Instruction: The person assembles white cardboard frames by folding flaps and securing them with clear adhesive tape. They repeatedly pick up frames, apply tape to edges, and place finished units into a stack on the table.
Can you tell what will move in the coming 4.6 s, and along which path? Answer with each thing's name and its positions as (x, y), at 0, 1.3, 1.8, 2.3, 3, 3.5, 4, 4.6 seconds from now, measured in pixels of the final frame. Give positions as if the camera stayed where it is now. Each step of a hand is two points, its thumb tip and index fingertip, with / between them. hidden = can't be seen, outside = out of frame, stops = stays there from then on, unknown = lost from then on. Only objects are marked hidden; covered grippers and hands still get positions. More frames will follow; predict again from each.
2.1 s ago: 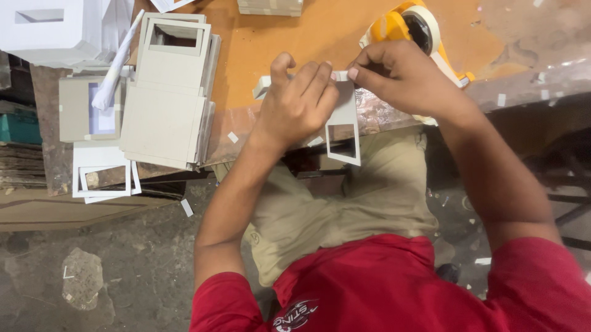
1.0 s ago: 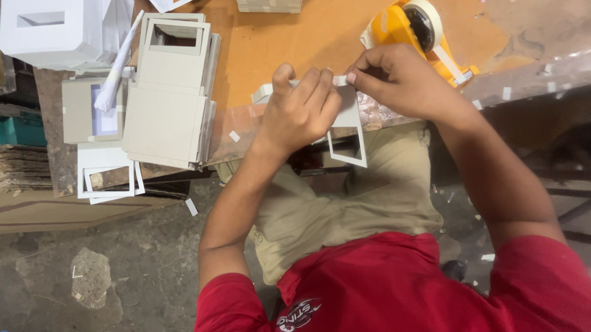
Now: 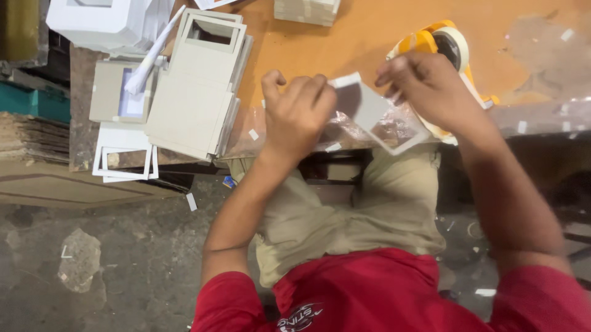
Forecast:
grey cardboard box with window: (351, 106) (323, 127) (325, 129) (324, 131) (321, 127) (321, 123) (318, 125) (325, 135)
small piece of tape: hidden hidden hidden hidden (489, 113) (492, 127) (450, 135) (390, 130)
left hand: (326, 93)/(327, 91) (312, 99)/(314, 89) (315, 103)/(311, 99) (316, 96)/(320, 91) (313, 96)/(318, 88) (313, 92)/(317, 85) (310, 95)/(314, 85) (309, 102)/(305, 88)
right hand: (390, 68)/(382, 77) (347, 117)/(347, 91) (349, 125)/(348, 98) (487, 101)/(489, 94) (498, 112)/(492, 109) (499, 132)/(501, 131) (451, 139)/(479, 118) (397, 134)/(393, 118)

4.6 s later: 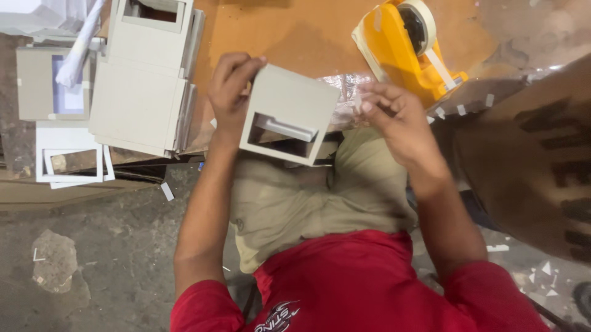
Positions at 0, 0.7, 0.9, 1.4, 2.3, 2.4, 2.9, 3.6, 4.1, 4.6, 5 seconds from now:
grey cardboard box with window: (289, 113) (294, 125) (285, 122) stops
small piece of tape: (358, 102) (361, 103) (348, 92) (331, 92) stops
left hand: (268, 78)/(261, 62) (269, 98)/(263, 90) (257, 94)/(246, 84) (259, 94)/(252, 82) stops
right hand: (366, 107)/(361, 89) (371, 103)/(377, 61) (355, 91)/(355, 49) (338, 92)/(333, 49) (337, 92)/(343, 57) (338, 91)/(343, 58) (338, 90)/(344, 59) (333, 90)/(338, 59) (336, 84)/(346, 55) (335, 88)/(343, 58) (336, 90)/(343, 58)

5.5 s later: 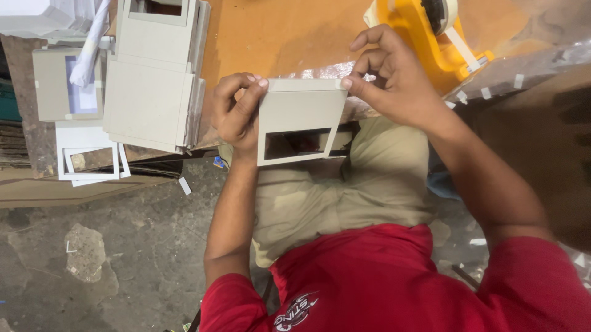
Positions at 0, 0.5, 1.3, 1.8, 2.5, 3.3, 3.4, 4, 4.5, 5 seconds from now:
grey cardboard box with window: (300, 119) (304, 121) (325, 93) (328, 93) (332, 101) (329, 104) (330, 106) (330, 80) (330, 81) (328, 92)
left hand: (273, 92)/(265, 80) (285, 94)/(275, 82) (279, 97)/(279, 89) (310, 62)/(321, 51) (322, 56)/(329, 49) (329, 65)/(337, 55) (330, 65)/(338, 56) (326, 34)/(327, 24) (324, 34)/(325, 24) (320, 40)/(320, 33)
right hand: (345, 84)/(355, 50) (347, 88)/(355, 56) (334, 63)/(335, 52) (333, 61)/(332, 54) (333, 68)/(353, 39) (362, 130)/(384, 96) (361, 128)/(383, 95) (368, 94)/(382, 78) (372, 95)/(381, 88) (369, 103)/(381, 101)

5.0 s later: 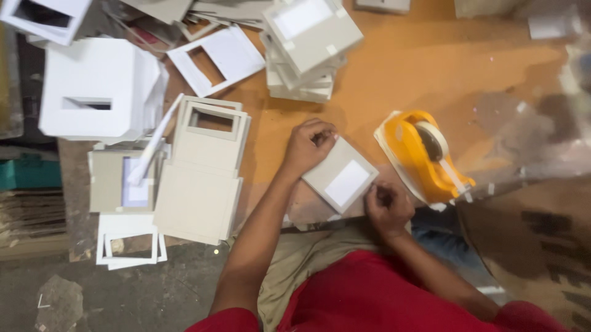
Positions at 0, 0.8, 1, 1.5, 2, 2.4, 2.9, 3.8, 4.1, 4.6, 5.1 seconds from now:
grey cardboard box with window: (339, 174) (342, 174) (344, 187) (301, 62) (329, 109) (312, 157) (319, 149) (319, 149) (318, 150) (320, 151) (308, 147)
small piece of tape: hidden hidden hidden hidden hidden hidden hidden (471, 130) (480, 143) hidden hidden
small piece of tape: hidden hidden hidden hidden hidden hidden hidden hidden (443, 174) (453, 184) (380, 191)
left hand: (334, 135)/(333, 130) (333, 199)/(304, 183) (336, 198)/(312, 184) (285, 75)/(255, 58) (308, 104)/(289, 81) (316, 176)/(294, 149) (316, 172)/(303, 151) (315, 169)/(305, 153) (314, 170)/(303, 156) (315, 172)/(304, 157) (321, 179)/(316, 170)
right hand: (373, 184)/(383, 183) (366, 190)/(379, 167) (365, 193)/(377, 170) (362, 197)/(374, 187) (364, 197)/(371, 192) (443, 184)/(450, 174) (451, 173)/(447, 173) (447, 170)/(490, 134) (449, 169)/(481, 147) (463, 186)/(477, 174) (383, 195)/(407, 174)

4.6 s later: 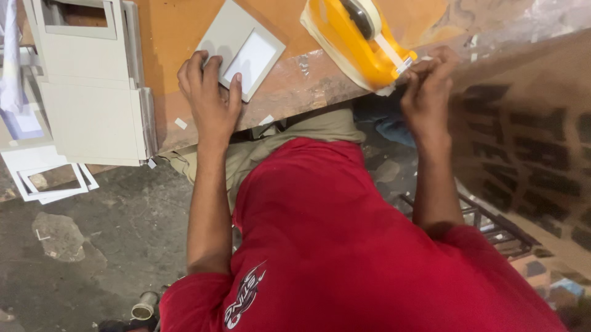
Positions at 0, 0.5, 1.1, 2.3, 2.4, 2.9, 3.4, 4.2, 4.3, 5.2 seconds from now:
grey cardboard box with window: (239, 50) (218, 46) (210, 54) (213, 56) (214, 52) (212, 82) (226, 88) (197, 64) (197, 60) (196, 59)
small piece of tape: hidden hidden (251, 11) (255, 13) (260, 7) (284, 35) (300, 60) (409, 8) (414, 3) hidden
small piece of tape: (403, 74) (319, 95) (248, 73) (248, 74) (247, 71) (252, 108) (255, 117) hidden hidden hidden
left hand: (239, 80)/(219, 61) (246, 89)/(236, 79) (246, 95)/(229, 78) (245, 84)/(200, 33) (243, 85)/(195, 28) (245, 119)/(146, 75) (257, 140)/(166, 75) (194, 85)/(180, 45) (197, 78)/(169, 51) (192, 74)/(158, 50)
right hand: (414, 74)/(430, 59) (322, 100)/(348, 71) (260, 70)/(255, 8) (259, 72)/(261, 10) (256, 71)/(266, 6) (264, 103)/(289, 35) (268, 106)/(300, 52) (391, 64)/(423, 11) (392, 59)/(424, 10) (398, 70)/(426, 39)

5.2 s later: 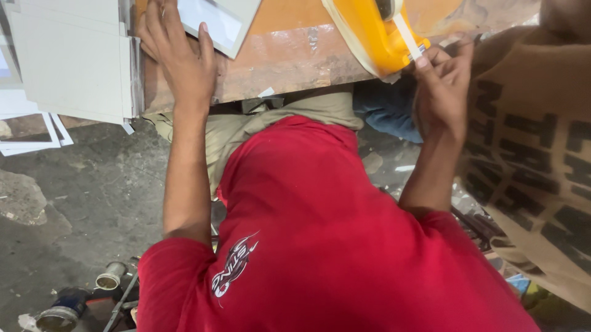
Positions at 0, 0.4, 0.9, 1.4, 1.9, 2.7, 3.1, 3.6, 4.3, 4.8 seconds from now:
grey cardboard box with window: (212, 14) (215, 15) (209, 22) (202, 22) (192, 26) (185, 22) (183, 38) (200, 55) (192, 36) (199, 31)
small piece of tape: hidden hidden hidden hidden outside outside outside outside (438, 12) hidden
small piece of tape: (417, 55) (417, 57) (360, 71) (236, 29) (229, 30) (229, 30) (225, 49) (233, 89) hidden hidden
left hand: (205, 30)/outside (207, 30)/outside (241, 49)/outside (230, 45)/(166, 0) (228, 46)/(161, 3) (227, 44)/outside (227, 66)/(138, 23) (231, 99)/(167, 36) (197, 57)/(162, 34) (195, 50)/(158, 28)
right hand: (420, 58)/(452, 30) (421, 62)/(456, 44) (366, 72)/(417, 45) (242, 27)/outside (234, 26)/outside (234, 30)/outside (236, 53)/outside (298, 38)/outside (409, 47)/(441, 10) (418, 63)/(446, 36)

